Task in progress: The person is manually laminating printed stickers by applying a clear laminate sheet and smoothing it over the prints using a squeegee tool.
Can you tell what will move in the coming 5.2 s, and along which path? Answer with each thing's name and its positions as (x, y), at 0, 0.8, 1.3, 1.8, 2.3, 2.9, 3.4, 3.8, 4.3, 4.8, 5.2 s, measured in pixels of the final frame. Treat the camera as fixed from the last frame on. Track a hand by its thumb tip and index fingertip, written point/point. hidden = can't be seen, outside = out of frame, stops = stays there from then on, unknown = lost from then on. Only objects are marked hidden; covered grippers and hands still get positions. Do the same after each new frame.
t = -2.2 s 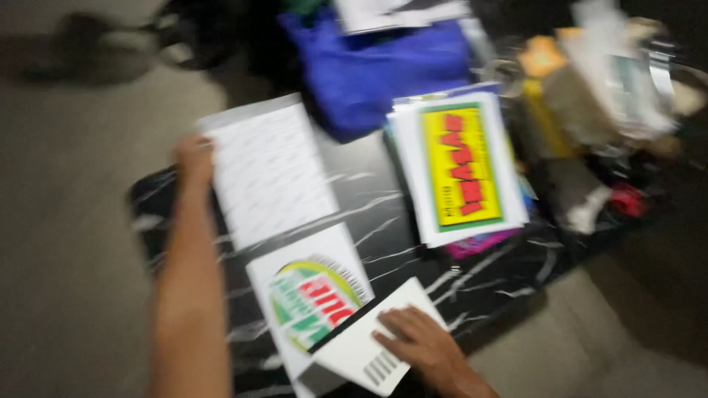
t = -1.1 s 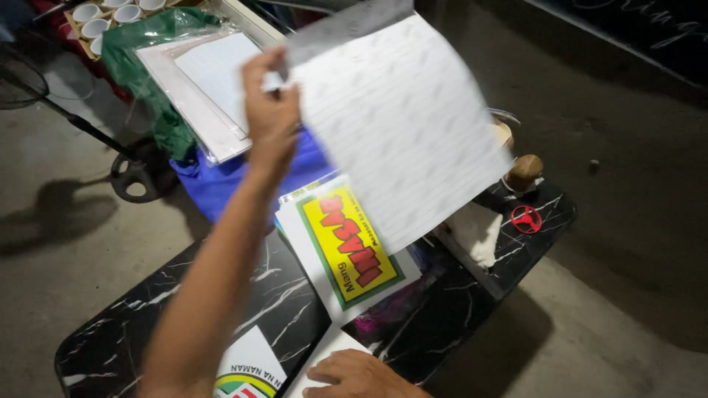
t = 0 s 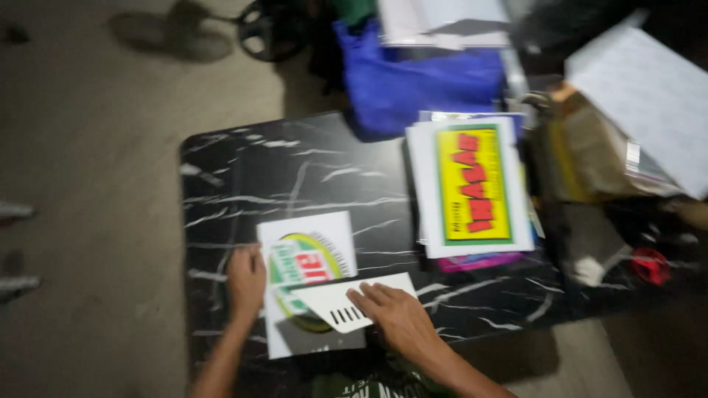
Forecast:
Malapit na Due print: (310, 276) (321, 278) (318, 268) (297, 272) (241, 189) (332, 258) (349, 245) (344, 255) (336, 258) (347, 256) (346, 256)
white slotted squeegee: (352, 302) (291, 249) (282, 195) (429, 212) (457, 228) (400, 261) (386, 268) (389, 274) (381, 259) (331, 260) (415, 237)
left hand: (257, 252)/(258, 250) (301, 330)/(294, 311) (319, 347)/(315, 312) (330, 322)/(330, 316) (234, 257)/(240, 249) (268, 300)/(277, 286) (322, 277)/(324, 255) (272, 215)/(259, 193) (284, 308)/(277, 273) (290, 306)/(283, 272) (290, 306)/(282, 272)
right hand: (375, 315)/(353, 290) (300, 259)/(291, 243) (306, 200)/(294, 191) (441, 213)/(445, 206) (472, 233)/(474, 224) (411, 260)/(415, 259) (396, 264)/(393, 263) (397, 265)/(396, 265) (384, 246)/(392, 243) (333, 247)/(341, 246) (420, 228)/(432, 224)

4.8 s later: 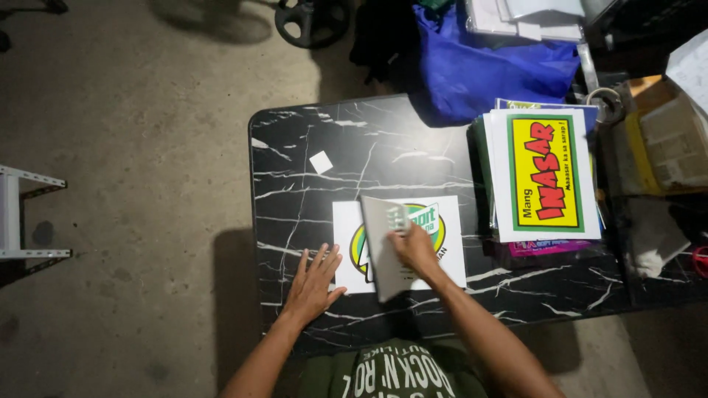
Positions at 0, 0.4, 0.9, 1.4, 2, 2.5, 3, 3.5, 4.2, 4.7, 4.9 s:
Malapit na Due print: (398, 245) (398, 245) (389, 226) (390, 241) (390, 249) (336, 183) (416, 148) (396, 154) (497, 135) outside outside
white slotted squeegee: (387, 248) (488, 227) (388, 278) (409, 186) (439, 286) (430, 292) (423, 284) (431, 288) (434, 293) stops
left hand: (347, 289)/(341, 255) (346, 290)/(340, 255) (360, 325)/(356, 302) (364, 316)/(359, 290) (327, 260)/(323, 257) (262, 253)/(259, 249) (360, 211)/(359, 207) (352, 218)/(348, 211) (437, 196)/(433, 189) (637, 183)/(627, 168) (580, 200)/(569, 184)
right hand: (391, 235)/(395, 235) (491, 220)/(501, 217) (379, 294)/(367, 268) (408, 196)/(406, 181) (463, 313)/(445, 283) (443, 317)/(425, 294) (466, 319)/(454, 296) (510, 301)/(498, 285) (582, 264)/(573, 256) outside outside

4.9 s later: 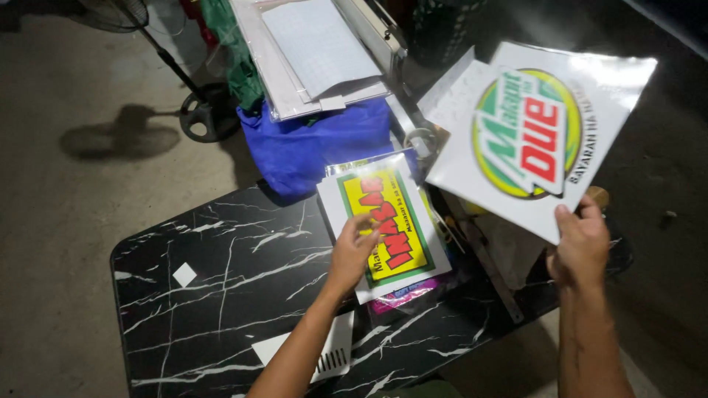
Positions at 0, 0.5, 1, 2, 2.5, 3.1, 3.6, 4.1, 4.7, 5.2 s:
Malapit na Due print: (537, 135) (520, 129) stops
blue laminating film pack: (371, 161) (371, 161) (371, 161) (393, 168) (412, 168) (354, 321) (352, 342) (333, 325) (281, 267) (326, 273)
Mang Inasar print stack: (384, 224) (384, 224) (384, 224) (372, 218) (368, 223) (343, 227) stops
left hand: (376, 233)/(372, 218) (334, 271)/(330, 263) (320, 287)/(318, 279) (343, 246)/(338, 240) (343, 246)/(325, 238) (307, 348)/(310, 329) (283, 363)/(307, 335) (293, 322)/(304, 326) (227, 283)/(236, 271) (260, 297)/(251, 283)
right hand: (561, 206)/(567, 192) (550, 222)/(566, 216) (401, 219)/(401, 213) (407, 166)/(413, 164) (480, 144)/(483, 134) (425, 307)/(409, 279) (380, 306)/(372, 287) (351, 266)/(344, 256) (381, 282)/(373, 247) (378, 261)/(372, 247)

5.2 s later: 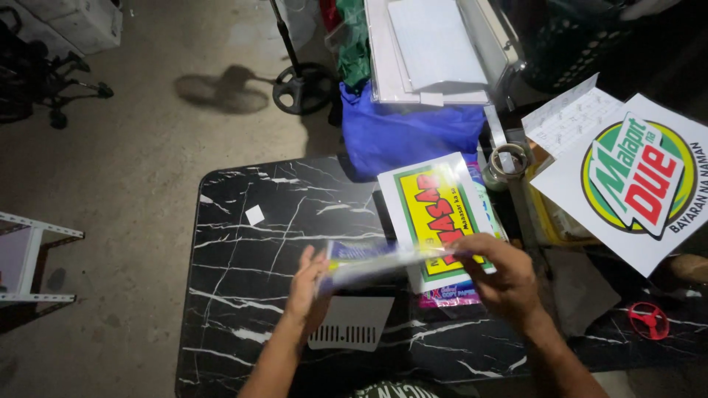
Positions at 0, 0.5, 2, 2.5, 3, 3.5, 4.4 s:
blue laminating film pack: (393, 263) (399, 266) (405, 287) (398, 281) (393, 277) (387, 271) (391, 278)
left hand: (325, 265)/(317, 251) (342, 283)/(346, 300) (356, 289)/(367, 288) (356, 292)/(366, 295) (350, 293)/(361, 294) (342, 291)/(359, 280) (345, 292)/(357, 285)
right hand: (458, 262)/(459, 247) (475, 219)/(472, 193) (430, 242)/(441, 232) (428, 233)/(426, 202) (428, 251)/(429, 224) (450, 271)/(434, 243) (454, 274)/(454, 266)

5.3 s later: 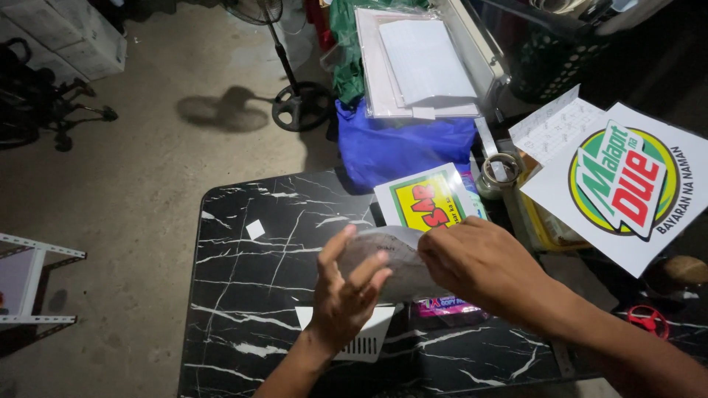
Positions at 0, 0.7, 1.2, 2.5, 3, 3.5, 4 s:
blue laminating film pack: (393, 268) (397, 265) (348, 289) (321, 256) (328, 283) (319, 274) (226, 190)
white laminate sheet: hidden (379, 240) (323, 269) (312, 246) (317, 257) (275, 209) (326, 238)
left hand: (388, 271)/(379, 259) (355, 266)/(358, 243) (318, 257)/(340, 230) (287, 252)/(310, 266) (316, 276)/(320, 279) (284, 253)/(281, 251) (197, 227)/(172, 186)
right hand: (429, 267)/(433, 253) (430, 240)/(433, 228) (353, 261)/(344, 249) (325, 266)/(313, 252) (327, 271)/(317, 260) (346, 127)/(333, 104) (390, 277)/(378, 261)

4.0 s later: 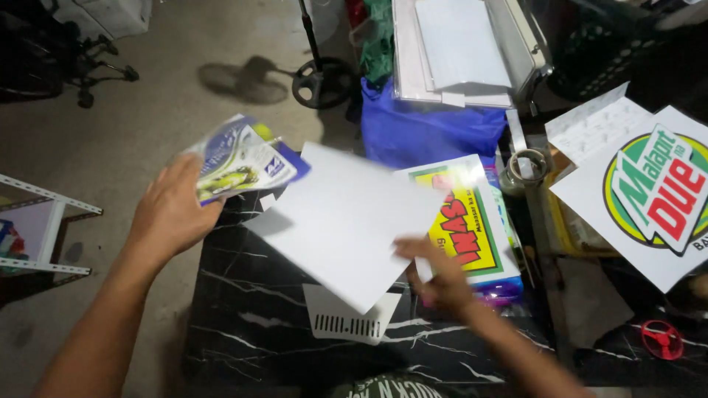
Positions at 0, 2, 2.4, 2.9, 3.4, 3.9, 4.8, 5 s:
small white paper square: (268, 201) (268, 201) (268, 201) (268, 201) (268, 201) (268, 201) (312, 177) (368, 184)
blue laminating film pack: (243, 164) (429, 186) (458, 141) stops
Mang Inasar print stack: (459, 224) (577, 248) (466, 228) (469, 230) (457, 201) stops
white laminate sheet: (345, 223) (338, 264) (338, 264) (338, 264) (334, 265) (306, 265) (385, 266) (383, 258)
left hand: (216, 200)/(194, 155) (450, 260)/(461, 222) (406, 245)/(411, 244) (430, 258)/(427, 246) (323, 281)/(320, 272) (293, 298)/(288, 286) (323, 199)/(312, 179) (369, 202)/(368, 184)
right hand: (408, 269)/(398, 252) (669, 292)/(667, 271) (509, 232)/(515, 227) (517, 231)/(522, 229) (458, 247)/(460, 241) (355, 255)/(361, 245) (444, 299)/(451, 287) (438, 296)/(448, 285)

